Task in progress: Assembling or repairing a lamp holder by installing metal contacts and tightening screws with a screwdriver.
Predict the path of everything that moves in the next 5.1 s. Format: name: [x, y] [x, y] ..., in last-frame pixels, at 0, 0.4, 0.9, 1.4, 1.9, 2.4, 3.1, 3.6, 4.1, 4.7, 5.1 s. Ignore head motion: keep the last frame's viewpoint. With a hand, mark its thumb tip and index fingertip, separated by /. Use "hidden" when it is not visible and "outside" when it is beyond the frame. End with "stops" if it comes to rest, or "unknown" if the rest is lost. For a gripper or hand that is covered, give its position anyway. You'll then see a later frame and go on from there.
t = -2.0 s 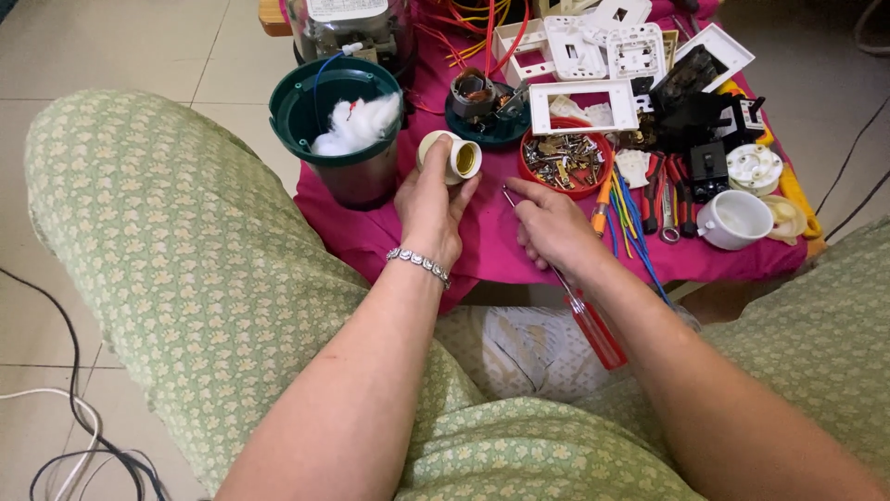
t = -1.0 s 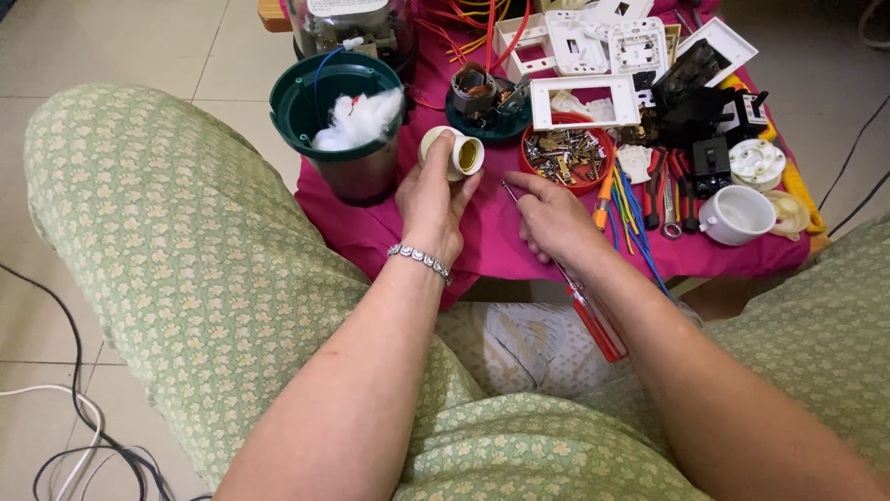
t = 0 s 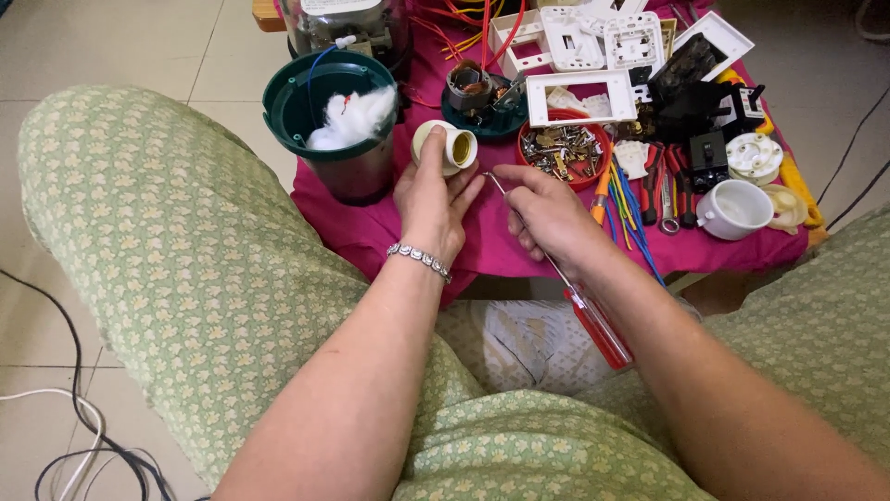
red-handled screwdriver: [559, 271] [557, 273] [555, 275] [546, 222] [539, 216] [538, 214] [560, 241] [569, 224] [567, 223] [551, 211] [549, 211]
left hand: [439, 126]/[438, 145] [441, 124]/[440, 147] [443, 126]/[442, 147] [435, 128]/[430, 148] [430, 130]/[428, 153] [430, 131]/[426, 153] [423, 128]/[418, 150] [416, 124]/[419, 150] [426, 121]/[423, 149] [430, 125]/[427, 152] [431, 126]/[428, 151]
right hand: [513, 196]/[503, 173] [507, 199]/[494, 175] [505, 202]/[494, 177] [514, 188]/[512, 185] [513, 195]/[512, 186] [509, 196]/[509, 184] [564, 262]/[567, 246] [578, 247]/[575, 236] [591, 246]/[577, 230] [563, 229]/[559, 222] [564, 228]/[560, 221]

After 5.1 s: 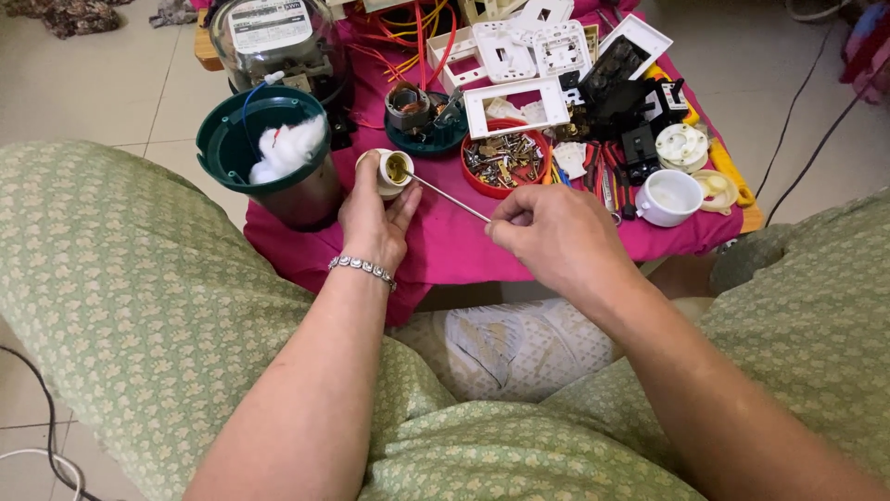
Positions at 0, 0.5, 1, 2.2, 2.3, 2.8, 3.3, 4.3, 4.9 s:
left hand: [375, 149]/[379, 172] [376, 148]/[378, 172] [378, 149]/[381, 171] [388, 147]/[386, 164] [390, 149]/[387, 166] [397, 153]/[389, 166] stops
right hand: [500, 235]/[499, 228] [499, 234]/[497, 229] [504, 231]/[499, 226] [507, 230]/[501, 223] [511, 220]/[502, 225] [518, 215]/[513, 234] [521, 215]/[520, 241] [519, 221]/[518, 250] [512, 238]/[526, 227]

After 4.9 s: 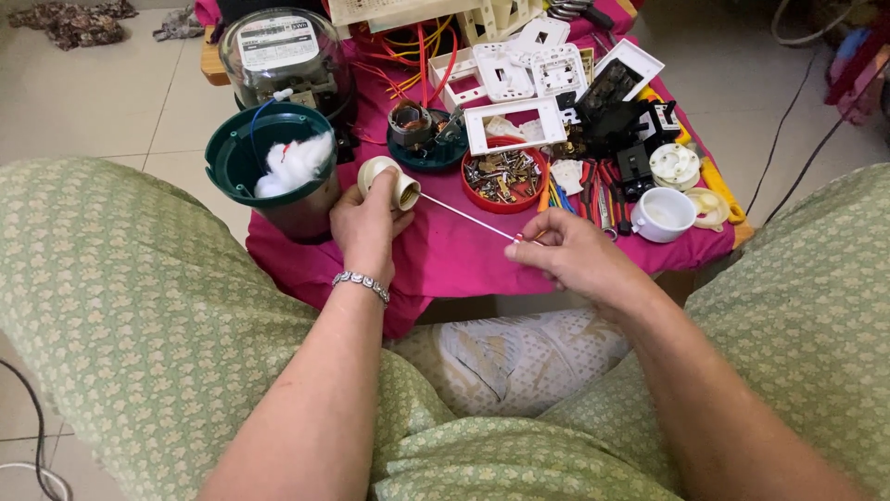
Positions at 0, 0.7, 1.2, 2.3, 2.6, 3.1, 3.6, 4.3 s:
right hand: [512, 253]/[526, 241] [523, 229]/[520, 256] [520, 232]/[524, 237] [526, 227]/[529, 249] [521, 237]/[534, 241] [521, 237]/[531, 241] [520, 238]/[519, 237] [517, 242]/[505, 225]

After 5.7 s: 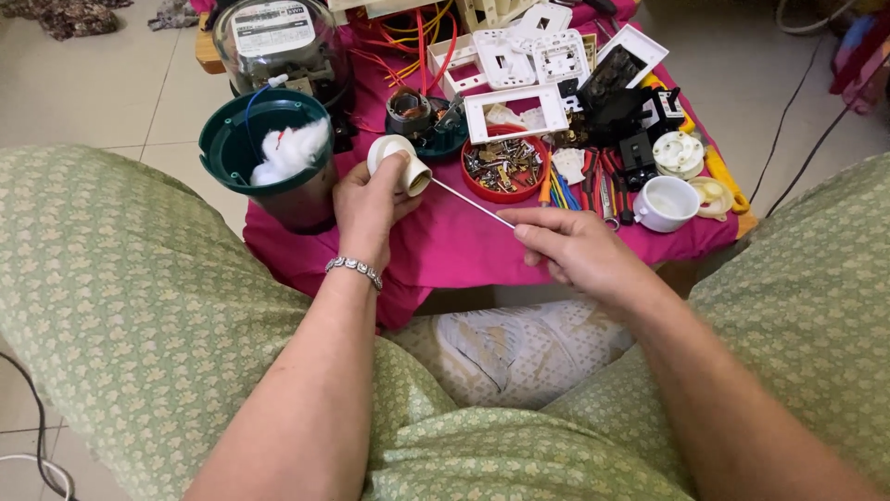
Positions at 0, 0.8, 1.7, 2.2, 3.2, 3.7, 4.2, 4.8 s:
white lamp holder with brass socket: [400, 166] [400, 170] [413, 145] [425, 150] [421, 164] [411, 162] [410, 168] [428, 183]
red-handled screwdriver: [508, 224] [506, 218] [468, 215] stops
left hand: [407, 153]/[399, 163] [405, 154]/[396, 167] [385, 138]/[414, 152] [397, 142]/[424, 159] [396, 158]/[420, 173] [415, 161]/[406, 161] [418, 188]/[414, 173] [441, 176]/[439, 168]
right hand: [520, 230]/[505, 216] [516, 219]/[504, 207] [487, 237]/[476, 211] [482, 235]/[478, 213] [482, 233]/[478, 212] [480, 232]/[478, 210] [528, 199]/[528, 194] [556, 176]/[545, 162]

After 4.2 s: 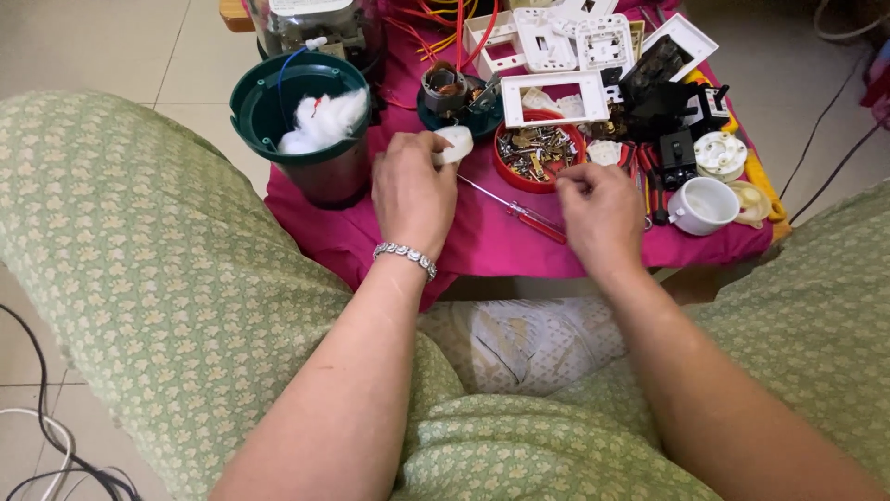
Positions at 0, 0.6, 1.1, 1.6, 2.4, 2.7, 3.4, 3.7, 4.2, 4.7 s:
white lamp holder with brass socket: [451, 145] [472, 161] [455, 157] stops
left hand: [450, 168]/[447, 152] [478, 156]/[477, 147] [511, 209]/[512, 217] [513, 215]/[516, 210] [533, 168]/[530, 149] [522, 162]/[520, 148] stops
right hand: [561, 187]/[561, 182] [591, 166]/[579, 151] [578, 162]/[577, 158] [572, 161]/[569, 169] [548, 156]/[552, 140] [548, 149]/[542, 152] [541, 144]/[529, 168] stops

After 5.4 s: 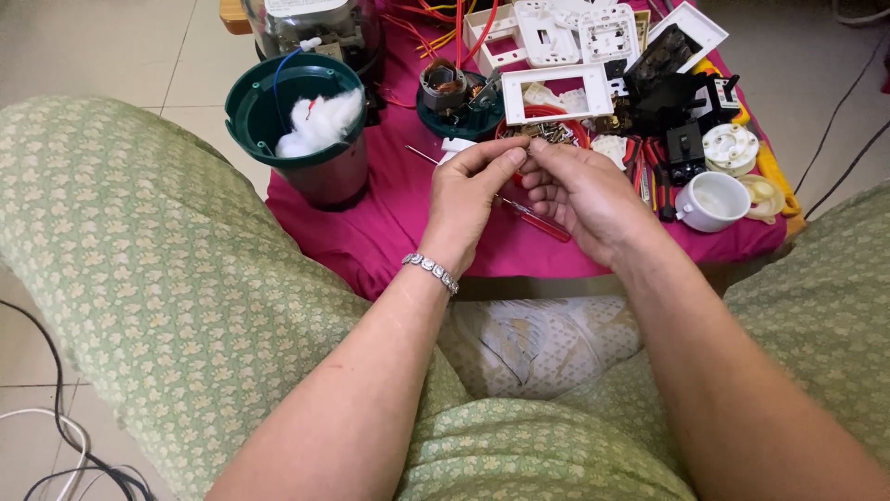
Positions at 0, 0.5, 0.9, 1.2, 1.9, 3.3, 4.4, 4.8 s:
white lamp holder with brass socket: [455, 147] [455, 147] [455, 147] [455, 147] [455, 147] [464, 155] [453, 136] [433, 139]
left hand: [521, 154]/[520, 141] [521, 155]/[524, 143] [518, 153]/[523, 152] [523, 156]/[522, 137] [500, 141]/[511, 151] [458, 154]/[462, 159] [434, 138]/[440, 145] [417, 142]/[426, 149]
right hand: [537, 137]/[525, 161] [530, 148]/[531, 163] [533, 145]/[533, 162] [535, 145]/[532, 162] [536, 148]/[535, 160] [545, 206]/[543, 201] [540, 194]/[539, 198] [547, 200]/[544, 206]

